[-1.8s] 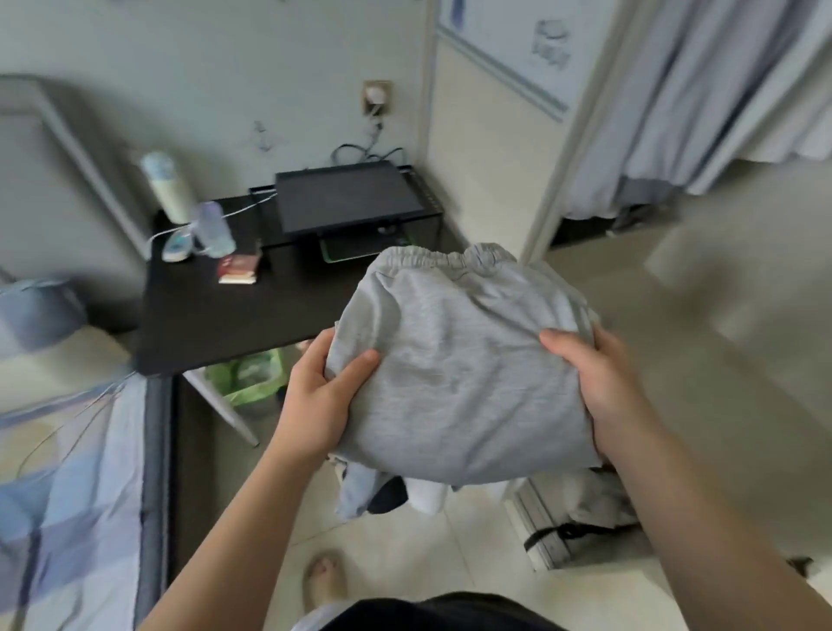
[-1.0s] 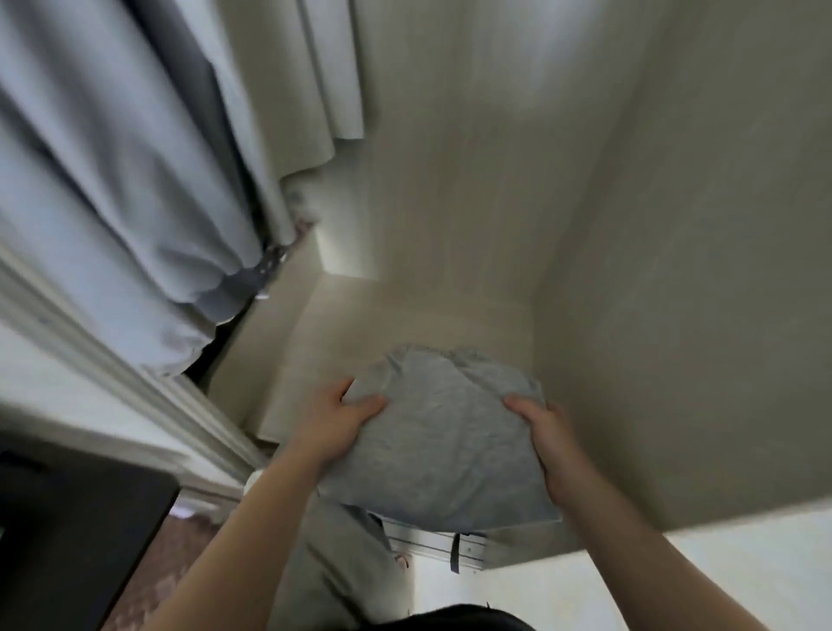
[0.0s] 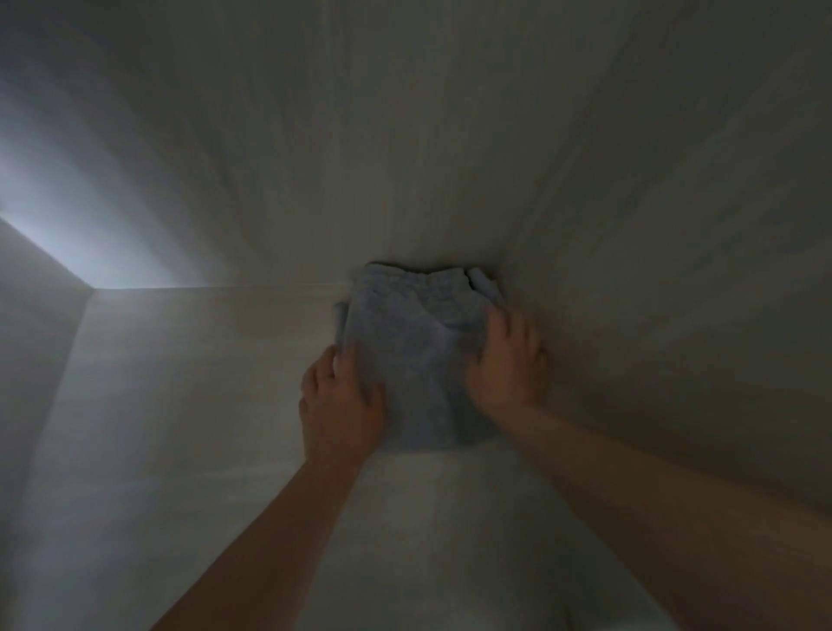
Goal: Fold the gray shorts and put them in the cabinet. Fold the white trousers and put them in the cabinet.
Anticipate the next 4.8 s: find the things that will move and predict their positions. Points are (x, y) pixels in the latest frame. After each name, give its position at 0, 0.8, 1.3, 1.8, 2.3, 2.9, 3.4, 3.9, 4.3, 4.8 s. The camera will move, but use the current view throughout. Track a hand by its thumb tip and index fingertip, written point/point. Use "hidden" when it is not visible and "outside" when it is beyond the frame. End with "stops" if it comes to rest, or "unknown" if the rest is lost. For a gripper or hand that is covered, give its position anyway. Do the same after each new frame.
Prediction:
gray shorts: (422, 358) (426, 355) (433, 378) (433, 378) (433, 378) (433, 378) (433, 378) (433, 378) (433, 378) hidden
left hand: (377, 387)/(349, 346) (404, 446)/(384, 402) outside/(298, 575) unknown
right hand: (476, 355)/(491, 313) (453, 425)/(463, 393) outside/(471, 531) unknown

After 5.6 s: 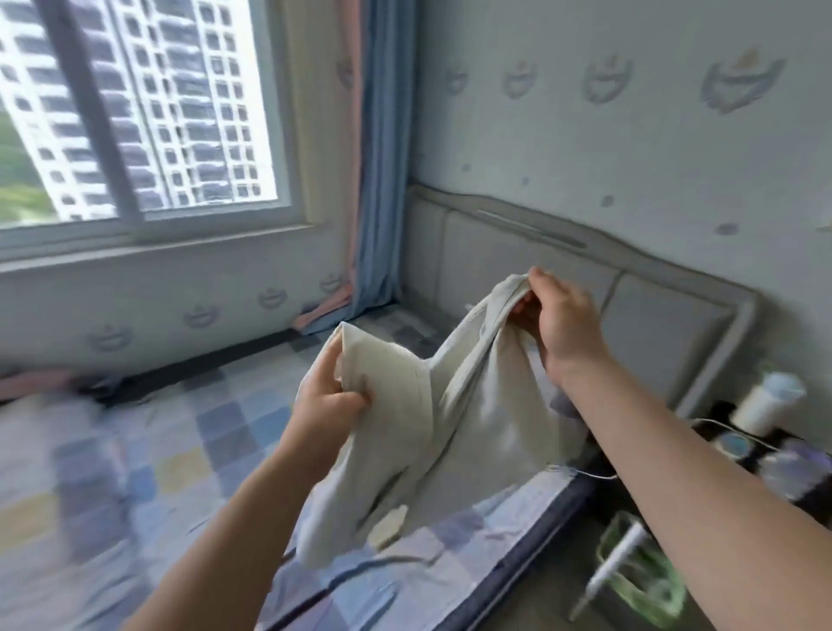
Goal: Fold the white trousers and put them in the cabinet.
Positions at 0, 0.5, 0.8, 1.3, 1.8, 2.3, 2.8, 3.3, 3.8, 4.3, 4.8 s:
white trousers: (435, 416) (351, 488) (363, 472) (348, 456) (324, 437) (282, 451) (309, 437) (291, 466) (292, 446) (306, 446) (295, 496)
left hand: (359, 414)/(375, 345) (323, 479)/(313, 451) (321, 467)/(312, 439) (309, 476)/(282, 473) (294, 410)/(295, 409) (227, 420)/(238, 420) (324, 447)/(306, 440) (246, 424)/(253, 424) (262, 423)/(252, 425) (266, 431)/(275, 432) (279, 457)/(289, 450)
right hand: (525, 272)/(521, 290) (366, 502)/(369, 470) (357, 507)/(355, 498) (395, 403)/(385, 404) (313, 383)/(302, 363) (311, 482)/(308, 485) (286, 357)/(286, 376) (301, 469)/(300, 439) (308, 413)/(317, 420) (299, 387)/(298, 391) (301, 463)/(289, 455)

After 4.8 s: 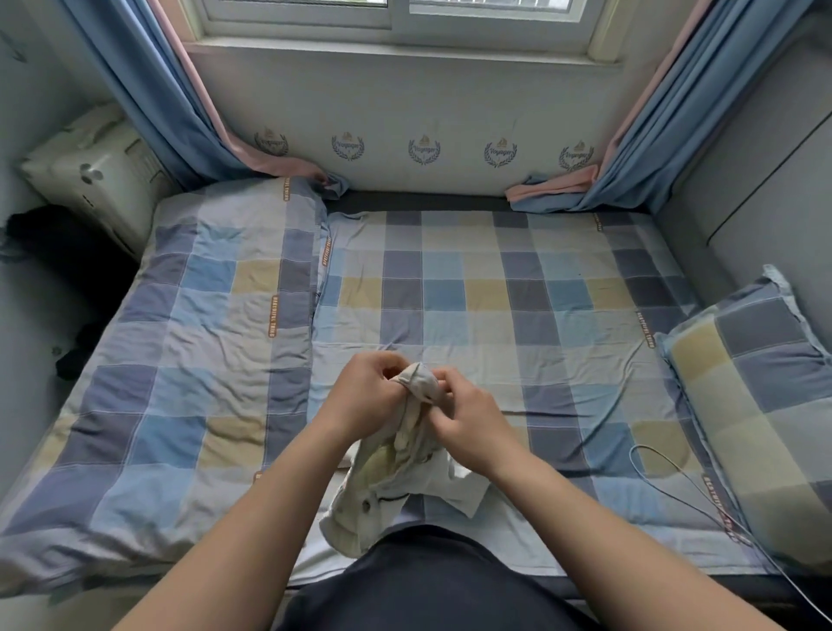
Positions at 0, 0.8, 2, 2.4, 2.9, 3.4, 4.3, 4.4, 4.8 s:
white trousers: (400, 455) (470, 458) (418, 439) (414, 454) (414, 456) (419, 431) outside outside outside
left hand: (407, 388)/(421, 387) (379, 400)/(390, 392) (255, 434)/(270, 420) (251, 469)/(258, 466) (267, 482)/(294, 469) (274, 425)/(283, 423) outside outside unknown
right hand: (427, 407)/(419, 391) (552, 379)/(565, 376) (559, 398)/(547, 404) (578, 431)/(565, 405) (558, 440)/(549, 438) (570, 407)/(565, 400) outside outside unknown

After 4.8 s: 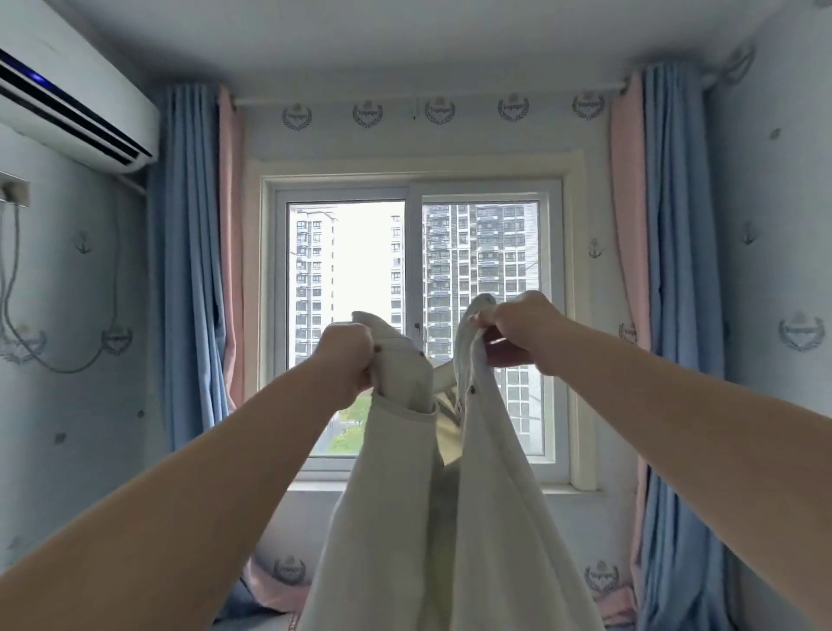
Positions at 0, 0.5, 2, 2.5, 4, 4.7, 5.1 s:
white trousers: (442, 501) (467, 489) (251, 624) outside outside outside outside
left hand: (364, 348)/(383, 335) (449, 371)/(452, 336) (83, 302)/(112, 347) outside outside outside unknown
right hand: (475, 325)/(481, 327) (428, 313)/(436, 317) (331, 327)/(355, 348) (198, 318)/(284, 404) outside outside outside

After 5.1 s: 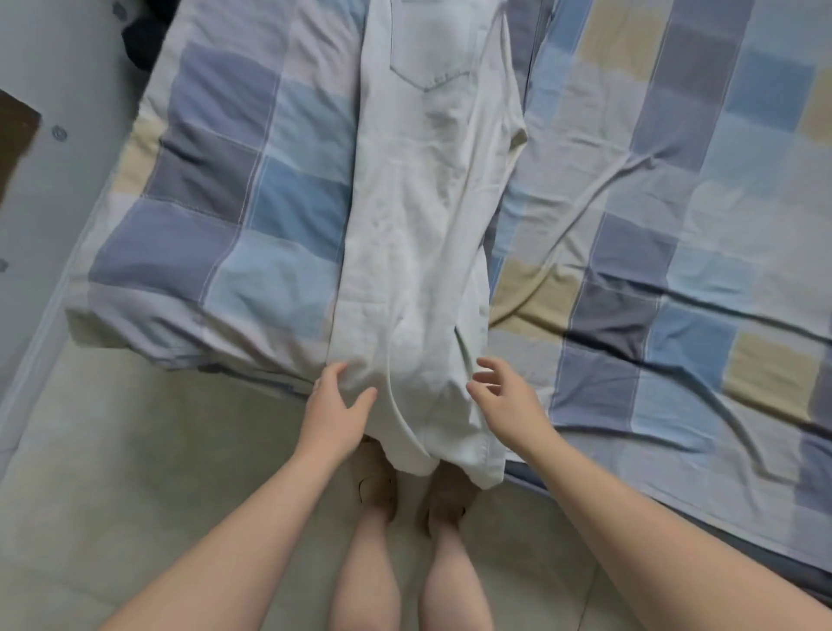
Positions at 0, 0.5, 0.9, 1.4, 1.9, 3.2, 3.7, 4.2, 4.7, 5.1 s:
white trousers: (422, 234) (419, 273) (419, 286) (452, 282) (442, 293) (429, 328) (410, 318) (314, 541) outside (271, 498)
left hand: (373, 387)/(348, 363) (355, 394)/(359, 399) (344, 402)/(359, 407) (406, 447)/(406, 448) (425, 414)/(399, 399) (388, 508)/(396, 491) (320, 573)/(316, 557) outside outside outside
right hand: (468, 378)/(476, 358) (433, 387)/(449, 389) (410, 394)/(424, 406) (506, 406)/(501, 409) (473, 412)/(494, 392) (440, 485)/(438, 482) (416, 609)/(421, 586) outside outside outside

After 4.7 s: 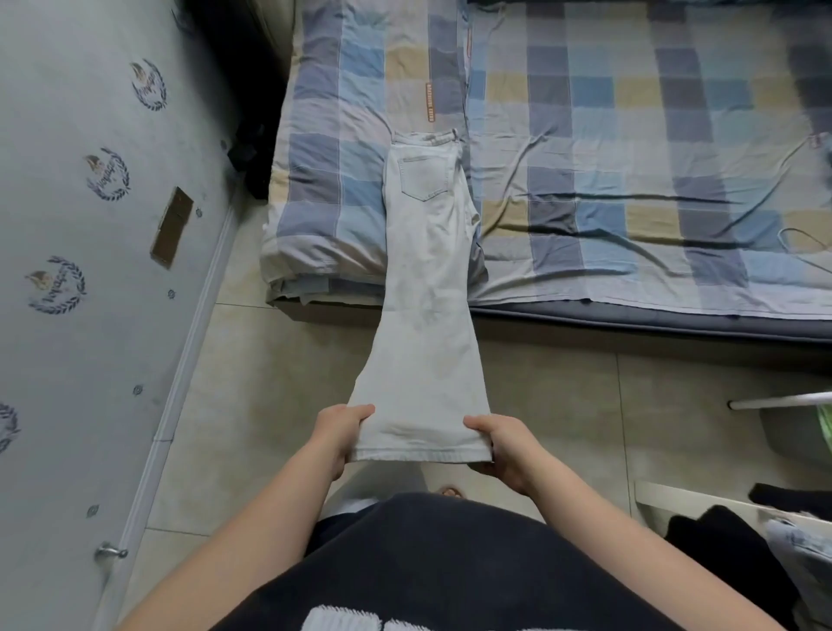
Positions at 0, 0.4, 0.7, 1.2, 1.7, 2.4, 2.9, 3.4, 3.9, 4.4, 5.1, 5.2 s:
white trousers: (426, 306) (418, 215) (416, 159) (428, 166) (431, 195) (429, 194) (427, 206) (426, 171) (431, 168) (425, 189) (430, 195) (429, 197)
left hand: (375, 412)/(371, 418) (380, 271)/(382, 277) (385, 174)/(389, 181) (402, 121)/(402, 129) (408, 153)/(412, 159) (409, 251)/(403, 260) (406, 265)/(402, 276) (397, 196)/(397, 203) (405, 138)/(410, 141) (421, 190)/(389, 174) (413, 189)/(410, 202) (413, 190)/(410, 203)
right hand: (463, 425)/(462, 426) (463, 271)/(461, 276) (459, 165)/(458, 172) (458, 112)/(457, 115) (457, 147)/(453, 158) (453, 250)/(463, 265) (452, 266)/(451, 273) (457, 194)/(453, 202) (456, 148)/(449, 147) (436, 191)/(460, 182) (447, 183)/(445, 201) (448, 188)/(444, 203)

